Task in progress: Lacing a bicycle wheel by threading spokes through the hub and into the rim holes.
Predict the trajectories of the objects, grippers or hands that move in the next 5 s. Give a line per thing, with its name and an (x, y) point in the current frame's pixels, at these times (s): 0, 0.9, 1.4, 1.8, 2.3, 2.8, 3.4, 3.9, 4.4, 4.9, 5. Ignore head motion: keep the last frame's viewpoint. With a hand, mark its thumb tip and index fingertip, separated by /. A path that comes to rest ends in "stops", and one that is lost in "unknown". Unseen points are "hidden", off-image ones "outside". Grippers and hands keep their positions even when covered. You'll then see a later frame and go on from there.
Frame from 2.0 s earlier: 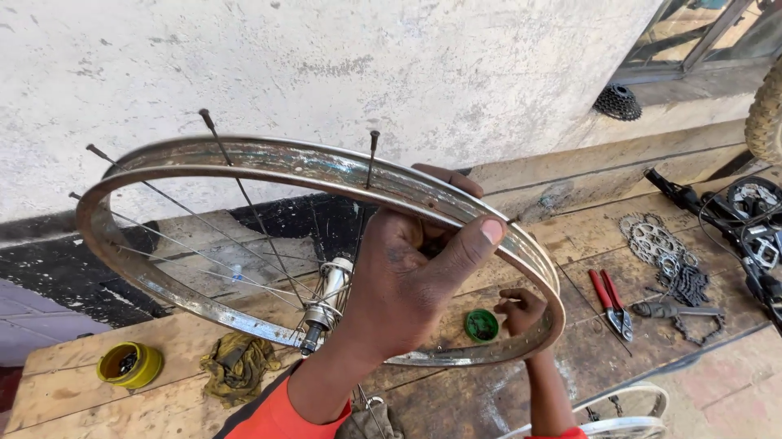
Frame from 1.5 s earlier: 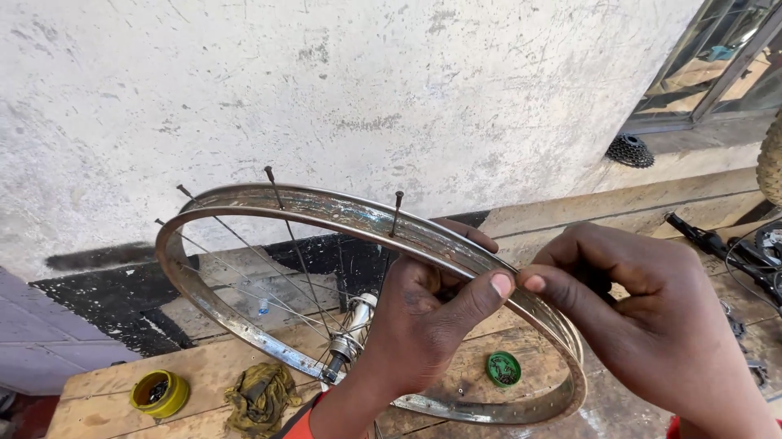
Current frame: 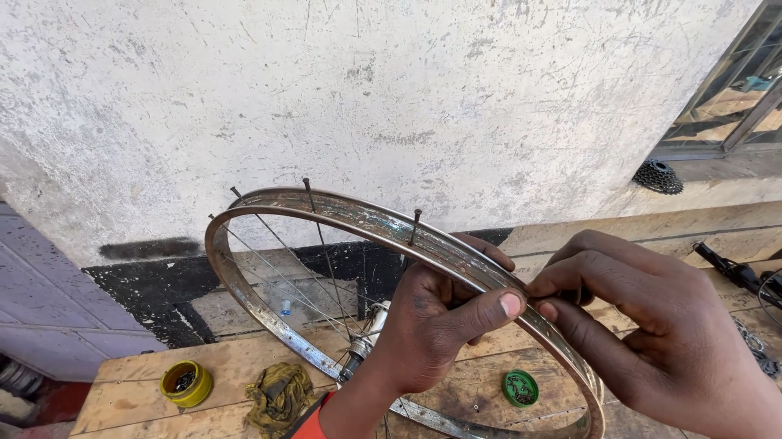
metal bicycle wheel with hub and loose spokes: (393, 323) (400, 323) (380, 315) (380, 317) (382, 309) (396, 291) (399, 307) (377, 328) (370, 345) (367, 339) (367, 337)
left hand: (518, 298)/(511, 280) (520, 301)/(519, 280) (523, 317)/(519, 301) (462, 333)/(463, 315) (418, 296)/(414, 270) (451, 244)/(455, 257) (472, 255)/(414, 298) (406, 305)/(433, 307) (422, 303)/(433, 253) (454, 284)/(470, 265) (462, 285)/(476, 274)
right hand: (538, 303)/(532, 305) (549, 298)/(542, 311) (539, 286)/(533, 282) (547, 285)/(543, 281) (551, 279)/(547, 274) (566, 298)/(561, 295) (614, 305)/(603, 290) (500, 281)/(466, 233) (506, 322)/(473, 251) (507, 317)/(511, 302) (517, 308)/(520, 300)

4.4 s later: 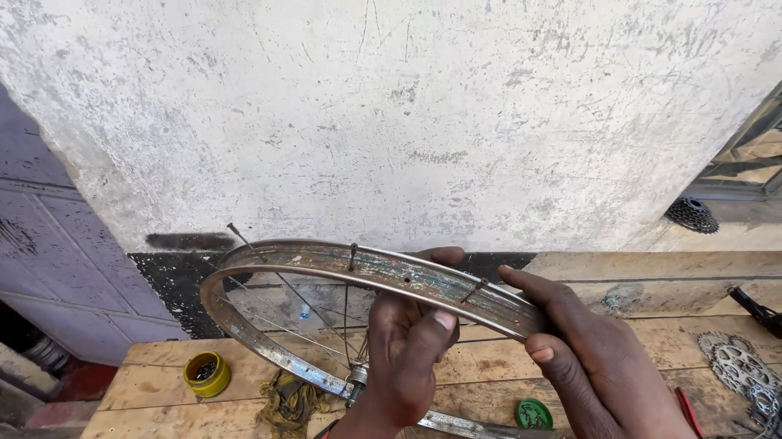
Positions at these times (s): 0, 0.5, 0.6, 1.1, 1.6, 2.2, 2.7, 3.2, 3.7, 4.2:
metal bicycle wheel with hub and loose spokes: (397, 348) (391, 344) (390, 342) (407, 349) (410, 348) (417, 347) (421, 347) (426, 350) (417, 347) (421, 335)
left hand: (450, 312)/(463, 266) (482, 298)/(497, 281) (489, 299)/(503, 290) (492, 300)/(458, 327) (500, 306)/(425, 340) (505, 307)/(432, 335) (512, 316)/(435, 341) (517, 316)/(442, 344) (506, 313)/(445, 339) (473, 318)/(475, 300)
right hand: (533, 337)/(501, 267) (530, 337)/(534, 322) (539, 329)/(543, 321) (545, 296)/(535, 286) (501, 290)/(500, 291) (506, 295)/(500, 299) (515, 294)/(510, 300) (521, 299)/(518, 310) (533, 279)/(538, 296) (558, 283)/(552, 303)

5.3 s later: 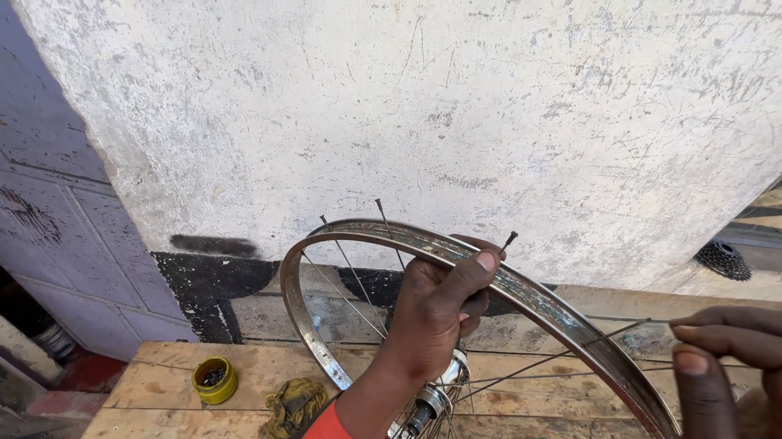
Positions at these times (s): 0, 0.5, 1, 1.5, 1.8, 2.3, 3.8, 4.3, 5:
metal bicycle wheel with hub and loose spokes: (458, 356) (475, 369) (459, 365) (462, 371) (464, 377) (461, 385) (476, 393) (453, 347) (465, 334)
left hand: (491, 261)/(502, 277) (528, 280)/(507, 316) (521, 280)/(487, 316) (527, 287)/(483, 329) (529, 288)/(476, 331) (528, 292)/(496, 330) (533, 286)/(538, 309) (486, 257)/(460, 289) (508, 260)/(527, 250)
right hand: (694, 342)/(669, 336) (585, 247)/(578, 282) (529, 258)/(556, 281) (549, 270)/(553, 283) stops

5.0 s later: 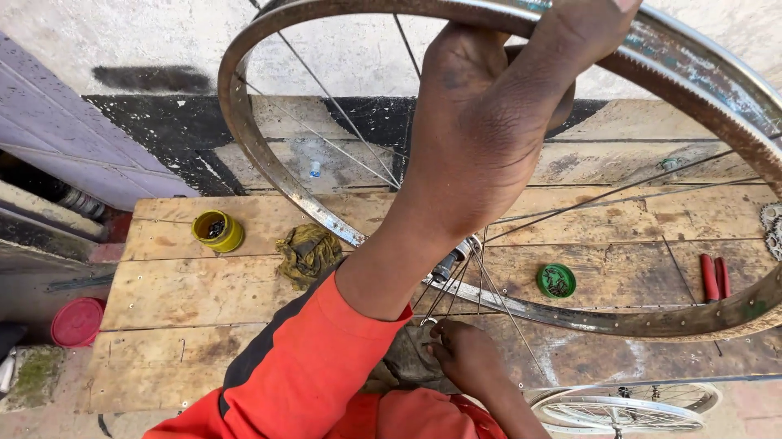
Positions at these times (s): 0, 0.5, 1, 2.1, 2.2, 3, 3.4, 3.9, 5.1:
metal bicycle wheel with hub and loose spokes: (495, 177) (502, 159) (499, 153) (505, 212) (498, 211) (502, 211) (506, 210) (511, 193) (515, 212)
left hand: (599, 26)/(635, 7) (590, 6)/outside outside/(544, 8) (538, 156)/(544, 167) (508, 187)/(533, 142) (439, 186)/(426, 192) (359, 180)/(360, 173) (296, 194)/(312, 196) (433, 158)/(394, 139)
right hand: (432, 347)/(436, 338) (432, 353)/(429, 346) (555, 329)/(542, 334) (759, 225)/(764, 171) (742, 223)/(726, 207) (746, 242)/(729, 221) (752, 232)/(721, 195) (771, 184)/(736, 172) unknown

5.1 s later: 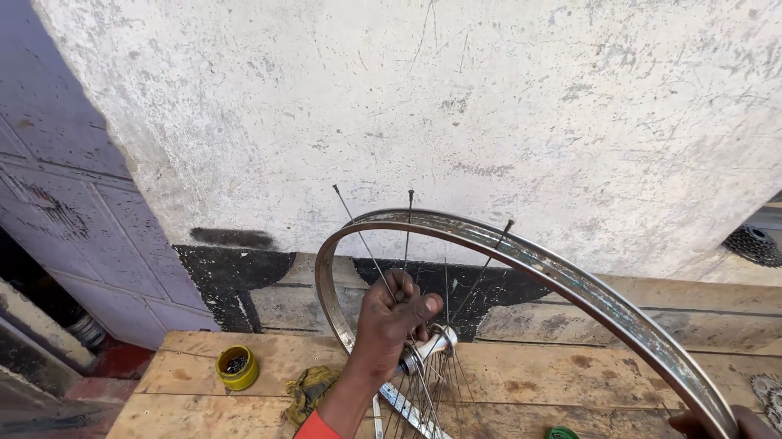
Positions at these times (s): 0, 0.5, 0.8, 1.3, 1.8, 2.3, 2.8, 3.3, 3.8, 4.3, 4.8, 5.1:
metal bicycle wheel with hub and loose spokes: (501, 354) (476, 346) (469, 331) (470, 324) (460, 329) stops
left hand: (439, 309)/(411, 294) (357, 223)/(383, 245) (421, 206)/(435, 200) (446, 211)/(461, 210) (434, 213)/(451, 211) (443, 214)/(460, 212) (442, 216)/(459, 214) (440, 216)/(456, 212) (439, 216)/(458, 214) (440, 216)/(455, 213) (463, 231)/(473, 225) (462, 232)/(474, 225)

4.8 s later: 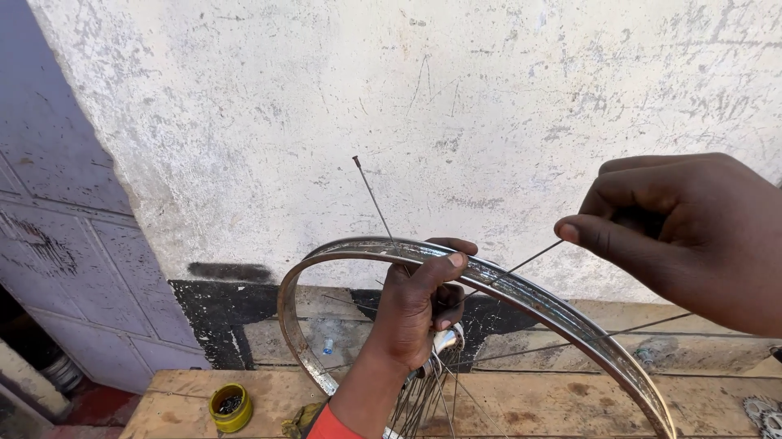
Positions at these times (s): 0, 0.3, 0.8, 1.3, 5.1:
metal bicycle wheel with hub and loose spokes: (464, 360) (459, 359) (458, 361) (457, 363) (488, 391)
left hand: (460, 261)/(469, 255) (459, 262)/(469, 255) (461, 262)/(472, 257) (458, 264)/(472, 258) (649, 382)/(656, 361)
right hand: (562, 230)/(591, 255) (571, 230)/(588, 230) (587, 232)/(575, 231) (577, 239)/(592, 249) (589, 210)/(616, 212)

